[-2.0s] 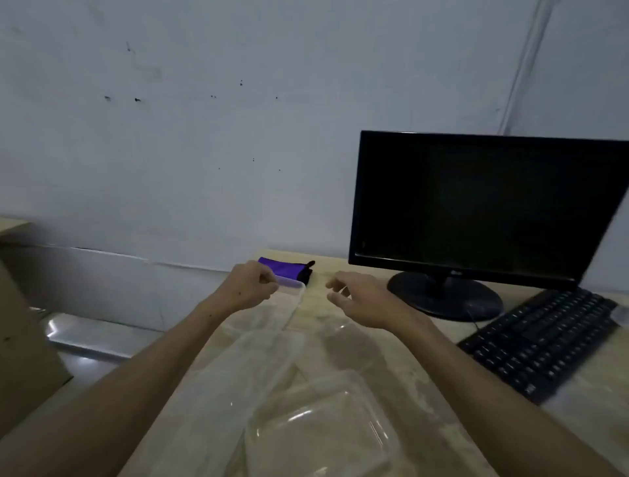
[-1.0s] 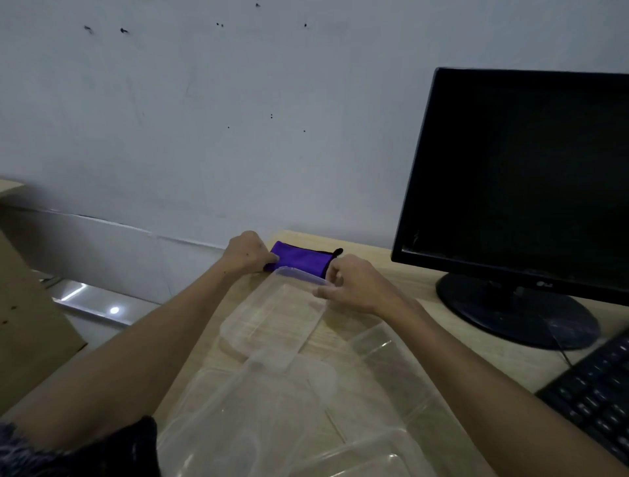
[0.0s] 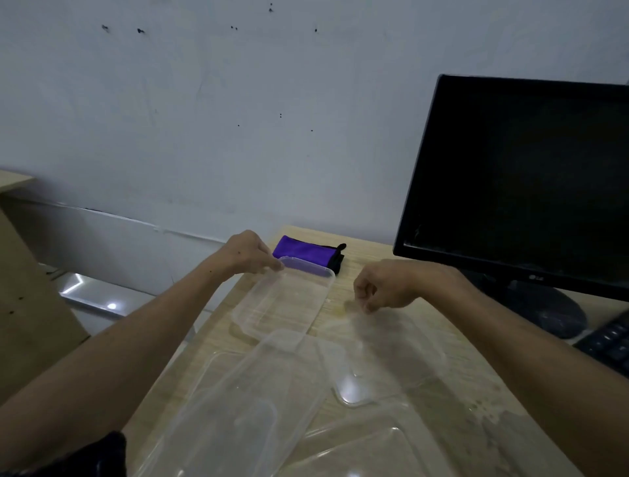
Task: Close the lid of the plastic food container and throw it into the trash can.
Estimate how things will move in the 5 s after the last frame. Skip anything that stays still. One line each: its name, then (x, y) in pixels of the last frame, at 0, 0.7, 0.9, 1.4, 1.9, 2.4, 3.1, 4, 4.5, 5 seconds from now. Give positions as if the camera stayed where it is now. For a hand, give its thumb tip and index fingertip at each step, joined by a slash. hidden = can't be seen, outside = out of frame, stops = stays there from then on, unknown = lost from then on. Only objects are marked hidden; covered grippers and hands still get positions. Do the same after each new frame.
clear plastic food container: (284, 300) (317, 238) (349, 226) (408, 221) (444, 255) (439, 261) (448, 299) (436, 298) (459, 250) (451, 222)
clear plastic lid: (385, 354) (395, 244) (365, 218) (425, 213) (420, 231) (411, 241) (423, 277) (418, 282) (442, 239) (436, 214)
left hand: (285, 265)/(274, 268) (295, 197)/(281, 204) (316, 170)/(300, 188) (324, 160)/(339, 182) (357, 164)/(364, 181) (343, 164)/(375, 183) (386, 169)/(420, 190) (437, 165)/(434, 184) (450, 187)/(421, 239) (494, 236)/(432, 248)
right hand: (366, 307)/(363, 307) (391, 206)/(388, 200) (369, 209)/(372, 191) (373, 227)/(369, 200) (448, 201)/(465, 147) (485, 221)/(473, 168) (539, 185)/(497, 158) (520, 176)/(473, 191) (572, 157)/(466, 220) (555, 187)/(466, 254)

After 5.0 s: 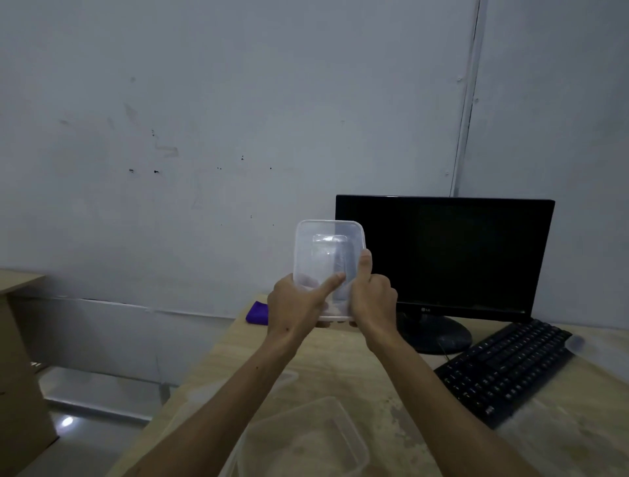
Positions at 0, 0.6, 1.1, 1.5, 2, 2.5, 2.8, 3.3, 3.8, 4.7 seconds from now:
clear plastic food container: (329, 270) (334, 278) (315, 325) (284, 306) (126, 384) outside outside outside stops
clear plastic lid: (329, 269) (334, 276) (315, 323) (284, 304) (125, 382) outside outside outside stops
clear plastic food container: (201, 423) (201, 423) (201, 423) (201, 423) (201, 423) (201, 423) (201, 423) (201, 423) (201, 423) outside
clear plastic lid: (251, 386) (251, 386) (251, 386) (251, 386) (251, 386) (251, 386) (251, 386) (251, 386) (251, 386) (223, 417)
left hand: (341, 274)/(324, 285) (351, 311)/(332, 282) (310, 269)/(308, 296) (255, 271)/(263, 290) (102, 353)/(118, 357) outside outside outside outside (177, 419)/(171, 431)
right hand: (366, 250)/(345, 287) (372, 266)/(354, 291) (327, 272)/(344, 310) (319, 260)/(319, 311) (126, 306)/(154, 342) outside outside outside outside (223, 394)/(228, 391)

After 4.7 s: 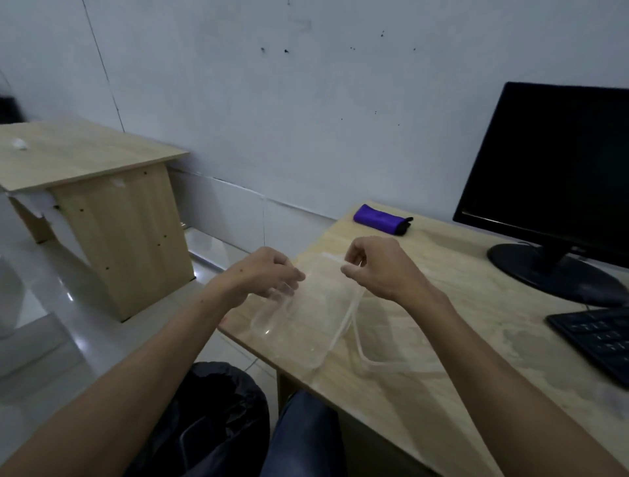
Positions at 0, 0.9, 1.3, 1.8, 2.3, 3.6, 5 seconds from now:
clear plastic food container: (305, 313) (352, 224) (385, 233) (404, 240) (403, 257) (418, 196) (191, 397)
clear plastic lid: (329, 290) (361, 219) (384, 231) (399, 239) (398, 255) (414, 195) (193, 396)
left hand: (304, 274)/(297, 282) (323, 196)/(335, 217) (351, 196)/(363, 213) (363, 188)/(383, 217) (393, 172)/(403, 202) (438, 217)/(404, 214) (189, 381)/(182, 371)
right hand: (343, 266)/(348, 265) (357, 252)/(371, 245) (423, 197)/(428, 192) (451, 203)/(437, 194) (455, 199)/(427, 227) (483, 193)/(423, 231) (232, 304)/(244, 296)

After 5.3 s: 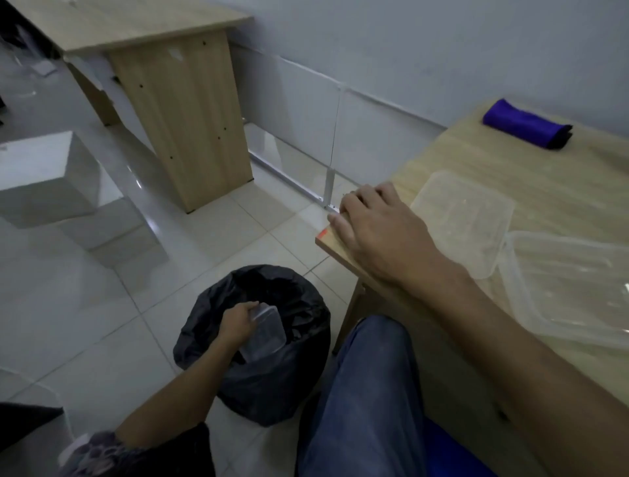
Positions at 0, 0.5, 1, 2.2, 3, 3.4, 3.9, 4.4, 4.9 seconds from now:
clear plastic food container: (261, 332) (273, 328) (273, 328) (273, 328) hidden hidden hidden hidden hidden
clear plastic food container: (572, 288) (572, 288) (572, 288) (572, 288) (561, 198) (592, 188) (586, 204) outside outside
clear plastic lid: (462, 222) (462, 222) (462, 222) (459, 219) (569, 149) (592, 171) (594, 197) (627, 248) outside
left hand: (259, 318)/(256, 305) (270, 369)/(268, 369) (286, 357)/(277, 360) (429, 200)/(418, 196) (541, 130)/(528, 130) (611, 192)/(605, 175) (603, 201)/(619, 189) (613, 139)/(604, 185) outside
right hand: (332, 213)/(345, 213) (338, 215)/(345, 216) (345, 213)/(348, 195) (600, 253)/(602, 250) (588, 200)/(611, 217) (578, 198)/(573, 207) outside/(597, 195) outside outside

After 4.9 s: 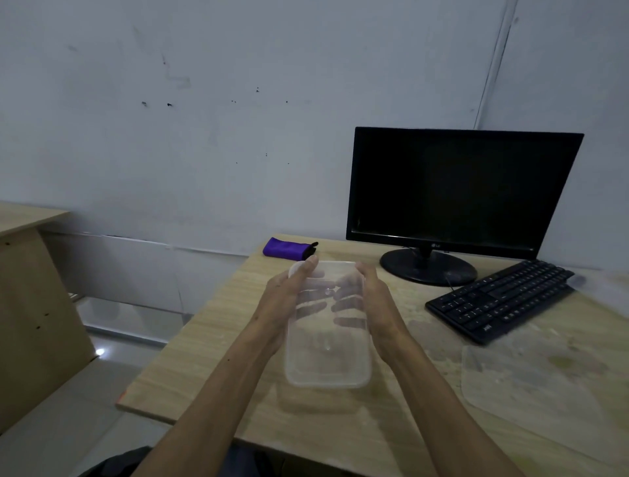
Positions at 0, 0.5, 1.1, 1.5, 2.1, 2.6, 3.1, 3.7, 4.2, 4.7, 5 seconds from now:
clear plastic food container: (327, 326) (306, 342) (297, 323) (303, 313) (295, 284) (308, 250) (305, 261) (310, 215) (318, 223) (296, 225) (255, 264)
clear plastic lid: (327, 323) (306, 339) (297, 320) (302, 311) (295, 282) (308, 248) (305, 260) (310, 214) (318, 222) (297, 224) (260, 261)
left hand: (316, 258)/(324, 276) (315, 268)/(322, 286) (308, 247)/(320, 261) (291, 245)/(301, 257) (260, 240)/(271, 247) (267, 241)/(279, 246) (287, 252)/(291, 266) (295, 208)/(293, 225) (300, 218)/(302, 237) (282, 229)/(293, 244) (242, 263)/(249, 270)
right hand: (358, 260)/(334, 287) (328, 265)/(324, 292) (340, 268)/(325, 264) (335, 269)/(330, 262) (333, 286)/(326, 286) (361, 247)/(354, 252) (356, 255)/(367, 239) (375, 212)/(356, 224) (342, 229)/(341, 229) (305, 242)/(309, 245) (281, 252)/(270, 256)

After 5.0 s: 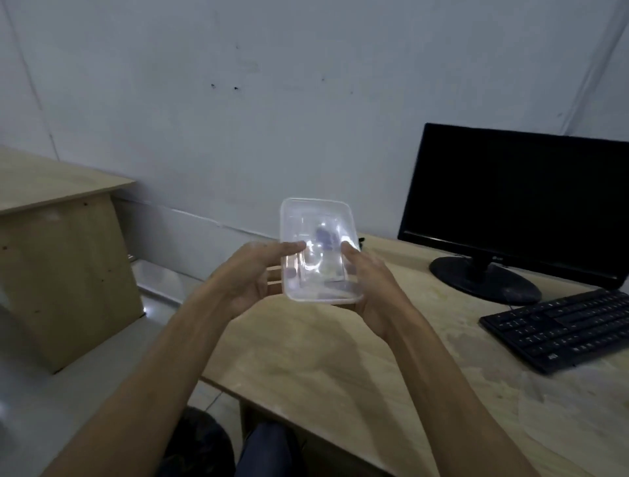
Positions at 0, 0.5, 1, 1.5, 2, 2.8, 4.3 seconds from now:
clear plastic food container: (320, 252) (101, 320) (130, 435) outside outside outside hidden
clear plastic lid: (320, 250) (98, 318) (129, 434) outside outside outside hidden
left hand: (305, 250)/(308, 257) (90, 323)/(120, 320) (91, 463)/outside outside outside outside/(63, 470) (465, 305)/(463, 294)
right hand: (342, 243)/(328, 246) (99, 360)/(144, 289) (150, 419)/(157, 401) (154, 472)/(138, 470) outside (141, 458)/(142, 452) (477, 296)/(482, 282)

